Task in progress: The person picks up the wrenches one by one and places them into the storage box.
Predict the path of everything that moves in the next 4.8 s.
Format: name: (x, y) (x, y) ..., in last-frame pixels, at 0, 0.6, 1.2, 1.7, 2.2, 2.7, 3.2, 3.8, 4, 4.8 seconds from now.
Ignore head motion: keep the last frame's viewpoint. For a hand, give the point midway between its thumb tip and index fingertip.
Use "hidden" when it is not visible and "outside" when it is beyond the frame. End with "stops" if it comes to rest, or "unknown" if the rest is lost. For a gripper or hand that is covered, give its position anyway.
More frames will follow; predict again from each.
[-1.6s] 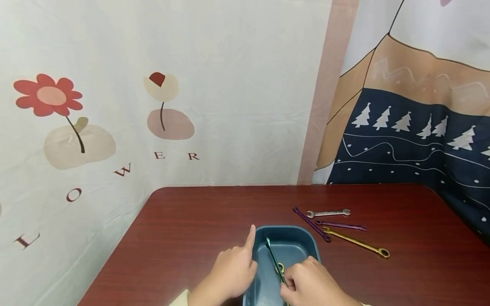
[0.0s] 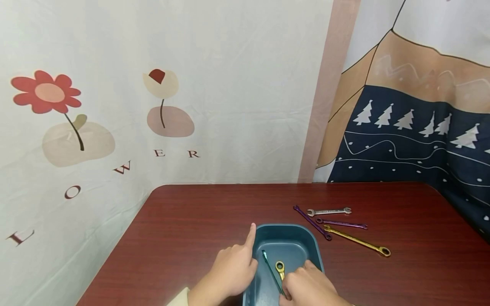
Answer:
right hand: (282, 305) outside outside outside (274, 297) (279, 281) (288, 262) (296, 250) (300, 245) (313, 236)

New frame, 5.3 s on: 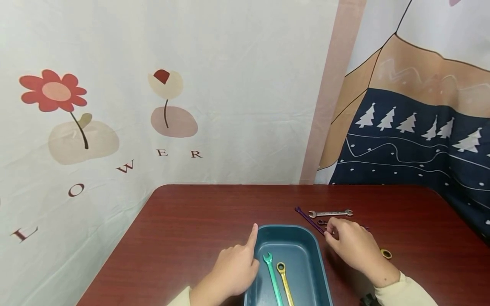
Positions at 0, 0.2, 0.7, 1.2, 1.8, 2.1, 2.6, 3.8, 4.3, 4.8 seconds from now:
long gold wrench: (358, 242) (358, 242) (358, 242) (358, 242) (357, 242) (357, 243) (355, 249) (353, 262) stops
right hand: (321, 237) (325, 236) (330, 235) (335, 237) (339, 241) (340, 242) (344, 249) (345, 262) stops

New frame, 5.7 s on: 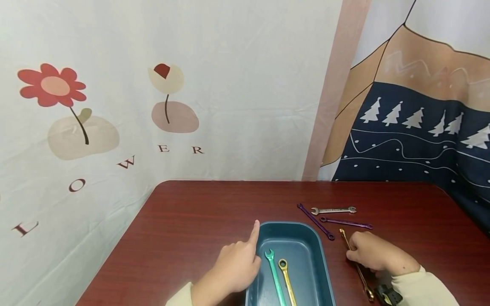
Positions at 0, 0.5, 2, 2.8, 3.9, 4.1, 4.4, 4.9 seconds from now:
long gold wrench: (355, 261) (351, 255) (339, 235) (334, 240) (316, 252) (313, 255) (308, 260) (301, 269)
right hand: (346, 259) (343, 253) (329, 229) (323, 234) (306, 249) (303, 252) (299, 257) (293, 265)

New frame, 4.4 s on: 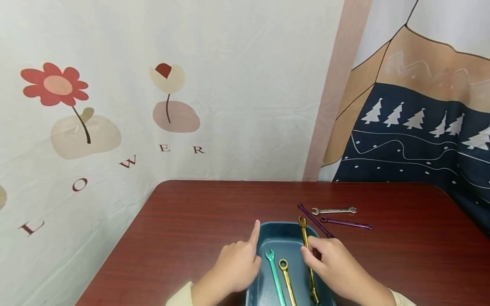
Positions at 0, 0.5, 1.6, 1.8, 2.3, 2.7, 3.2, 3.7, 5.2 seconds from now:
long gold wrench: (309, 260) (302, 269) (297, 275) (298, 276) (298, 277) (299, 279) (299, 279) (301, 279) (295, 281)
right hand: (300, 257) (293, 265) (290, 272) (291, 274) (291, 279) (292, 282) (292, 282) (296, 281) (289, 279)

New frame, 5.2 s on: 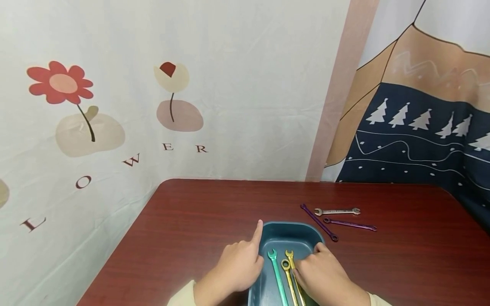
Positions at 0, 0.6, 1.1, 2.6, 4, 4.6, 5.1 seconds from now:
purple wrench: (351, 224) (351, 224) (351, 224) (350, 224) (348, 236) (347, 242) (344, 246)
right hand: (291, 279) (287, 266) (305, 238) (336, 228) (341, 240) (343, 244) (340, 250)

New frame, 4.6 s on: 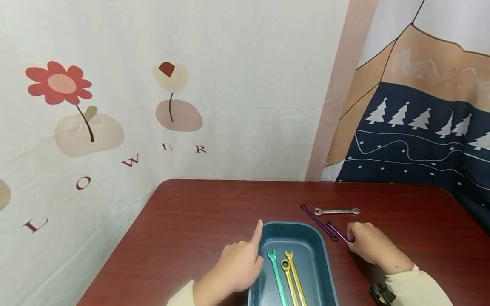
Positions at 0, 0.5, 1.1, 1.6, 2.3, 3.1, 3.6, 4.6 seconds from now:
right hand: (343, 244) (340, 250) (339, 255) (342, 255) (343, 255) (342, 255) (340, 251) (334, 243)

